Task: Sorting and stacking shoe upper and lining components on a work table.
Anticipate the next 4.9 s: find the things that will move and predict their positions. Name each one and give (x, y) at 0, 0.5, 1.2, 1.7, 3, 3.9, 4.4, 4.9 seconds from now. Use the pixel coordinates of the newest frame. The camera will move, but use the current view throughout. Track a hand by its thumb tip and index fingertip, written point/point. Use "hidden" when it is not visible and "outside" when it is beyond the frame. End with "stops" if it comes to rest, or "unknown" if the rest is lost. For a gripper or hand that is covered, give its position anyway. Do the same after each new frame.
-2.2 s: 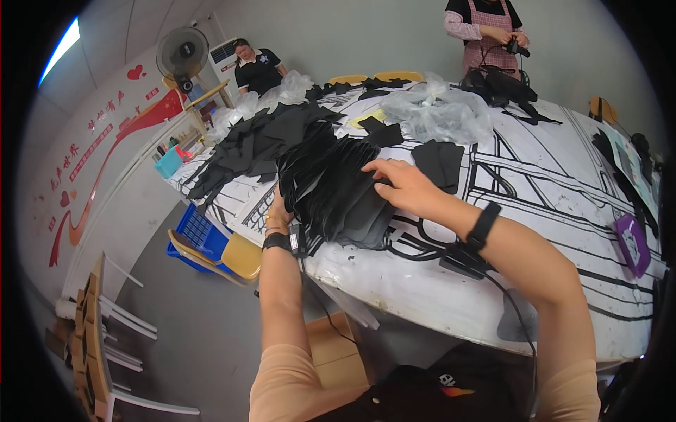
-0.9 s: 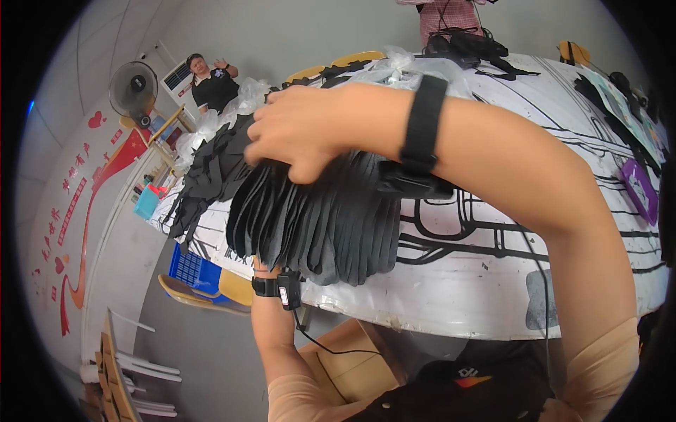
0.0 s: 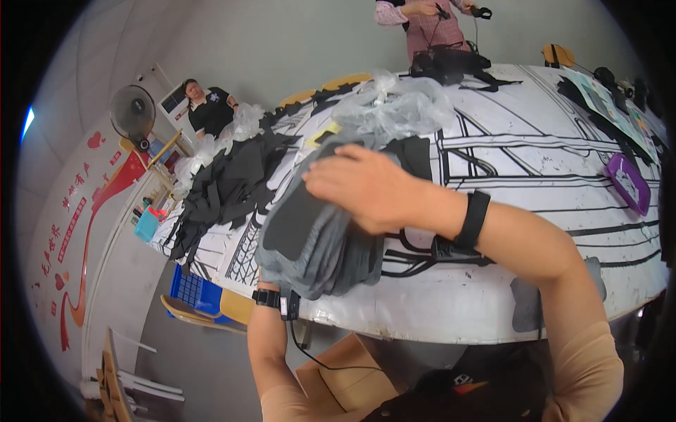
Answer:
stack of black and grey shoe fabric pieces: (322, 222) (328, 233) (327, 229) (363, 224) (409, 239) (424, 247) (421, 254) (426, 254)
right hand: (348, 198)/(316, 188) (321, 186)/(286, 184) (319, 232)/(291, 215) (383, 192)/(342, 180) (470, 235)/(452, 212) (480, 228)/(462, 218) (469, 229)/(448, 208) (474, 226)/(466, 217)

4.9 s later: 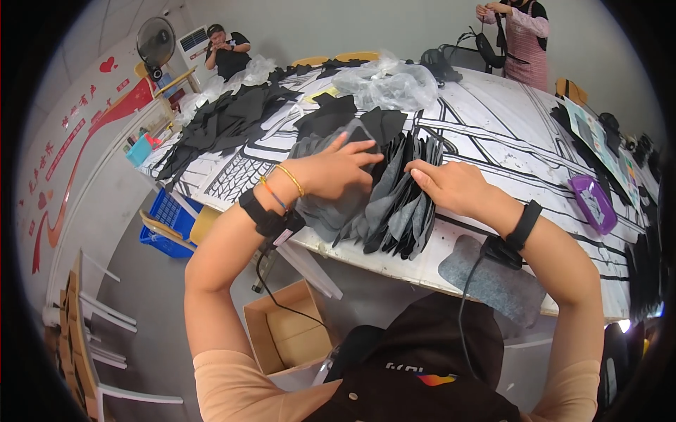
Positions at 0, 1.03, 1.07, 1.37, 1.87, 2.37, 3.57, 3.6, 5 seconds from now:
left hand: (339, 182)/(359, 182) (376, 206)/(387, 189) (375, 206)/(385, 189) (383, 166)/(390, 158) (282, 152)/(273, 174) (302, 161)/(294, 149) (333, 154)/(341, 148) (334, 153)/(344, 151) (315, 211)/(314, 182)
right hand: (414, 174)/(413, 172) (449, 194)/(436, 161) (448, 193)/(434, 159) (438, 184)/(424, 156) (423, 168)/(412, 155) (425, 174)/(413, 156) (430, 171)/(420, 157) (430, 171)/(420, 157) (379, 188)/(356, 178)

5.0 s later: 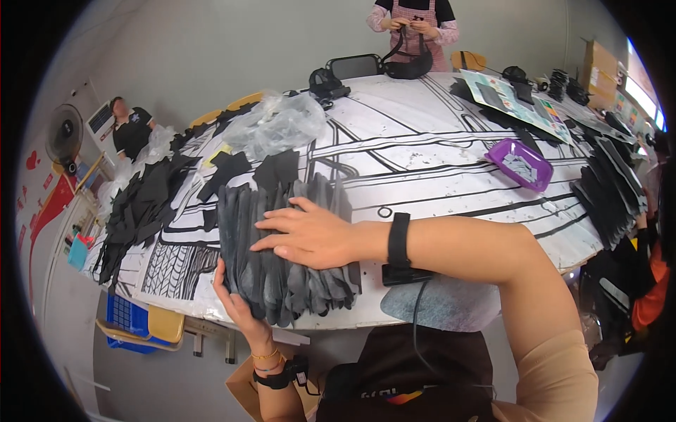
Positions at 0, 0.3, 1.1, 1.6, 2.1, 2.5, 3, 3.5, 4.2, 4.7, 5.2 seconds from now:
stack of black and grey shoe fabric pieces: (285, 253) (286, 249) (294, 248) (296, 246) (289, 249) (294, 247) (291, 250) (295, 249) (301, 249) stops
single grey lining piece: (441, 303) (441, 303) (441, 303) (441, 303) (441, 303) (441, 303) (441, 303) (441, 303) (441, 303) (441, 303) (478, 305)
left hand: (230, 293)/(222, 261) (237, 307)/(213, 267) (242, 295)/(214, 266) (238, 290)/(221, 262) (208, 306)/(189, 293) (235, 303)/(206, 304) (345, 250)/(325, 246) (312, 247)/(305, 246) (288, 248)/(287, 227) (272, 248)/(274, 238) (451, 317)/(463, 304)
right hand: (281, 250)/(258, 245) (277, 239)/(258, 237) (388, 193)/(368, 184) (357, 67)/(345, 64) (342, 59)/(327, 58) (351, 73)/(345, 76) (342, 191)/(362, 189) (326, 216)/(354, 199) (319, 222)/(350, 210) (315, 175)/(349, 183) (334, 136)/(347, 142)

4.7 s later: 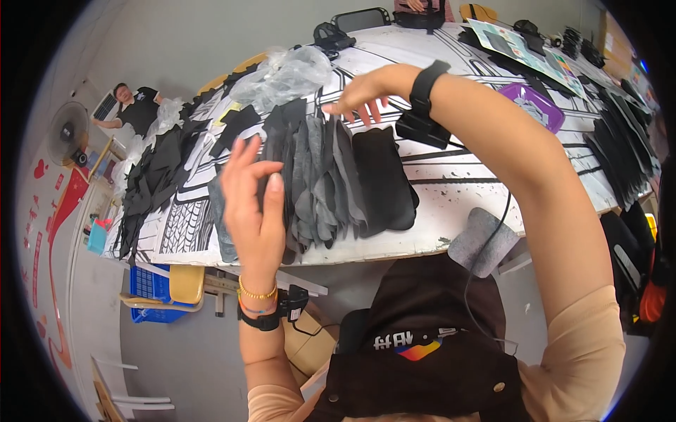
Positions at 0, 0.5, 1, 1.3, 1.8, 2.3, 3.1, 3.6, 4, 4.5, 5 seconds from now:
single grey lining piece: (483, 242) (488, 243) (491, 226) (490, 204) (488, 203) (483, 200) (477, 198) stops
left hand: (274, 175)/(277, 166) (460, 255)/(473, 241) (454, 239)/(462, 227) (452, 226)/(456, 211) (453, 229)/(452, 208) (442, 219)/(443, 195) (439, 225)/(424, 180) (436, 230)/(428, 192) (436, 234)/(429, 201) (435, 237)/(426, 208) (436, 240)/(432, 213)
right hand: (320, 114)/(355, 122) (336, 76)/(351, 82) (547, 6)/(546, 18) (627, 171)/(619, 176) (550, 222)/(552, 204) (550, 212)/(552, 192) (547, 212)/(548, 195) (551, 204)/(548, 183) (538, 194)/(533, 170) (550, 182)/(548, 171) (547, 184)/(543, 175)

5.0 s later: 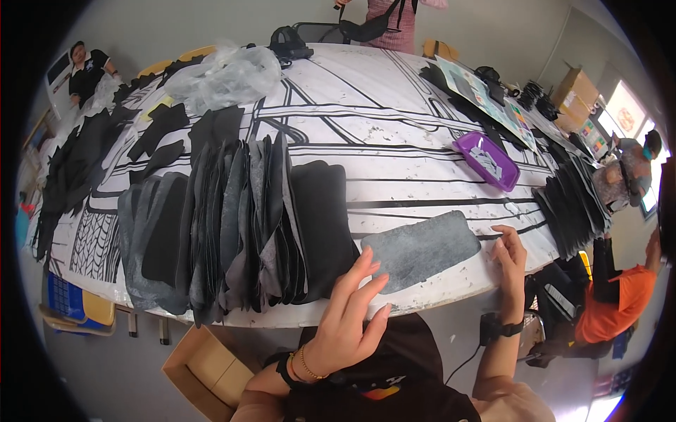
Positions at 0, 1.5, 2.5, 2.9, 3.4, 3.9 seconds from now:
left hand: (385, 307)/(384, 280) (390, 311)/(392, 284) (392, 313)/(395, 287) (392, 314)/(399, 292) (392, 314)/(401, 295) (392, 315)/(401, 298)

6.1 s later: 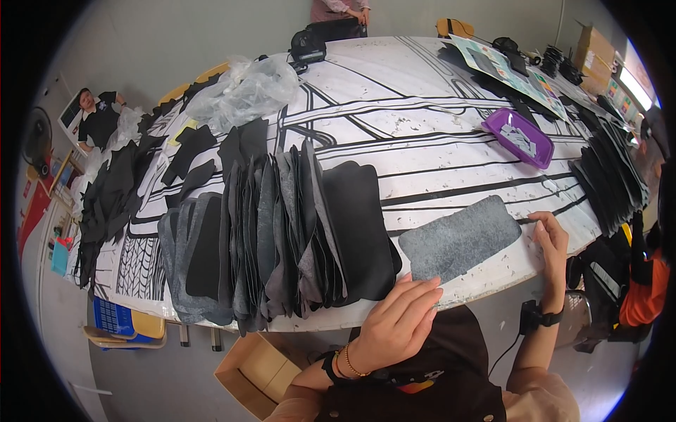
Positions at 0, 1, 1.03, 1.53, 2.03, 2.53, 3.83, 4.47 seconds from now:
left hand: (432, 309)/(439, 290) (427, 311)/(431, 300) (427, 311)/(430, 300) (428, 311)/(431, 297) (423, 311)/(428, 291) (424, 310)/(429, 291) (418, 312)/(427, 295) (419, 311)/(427, 294)

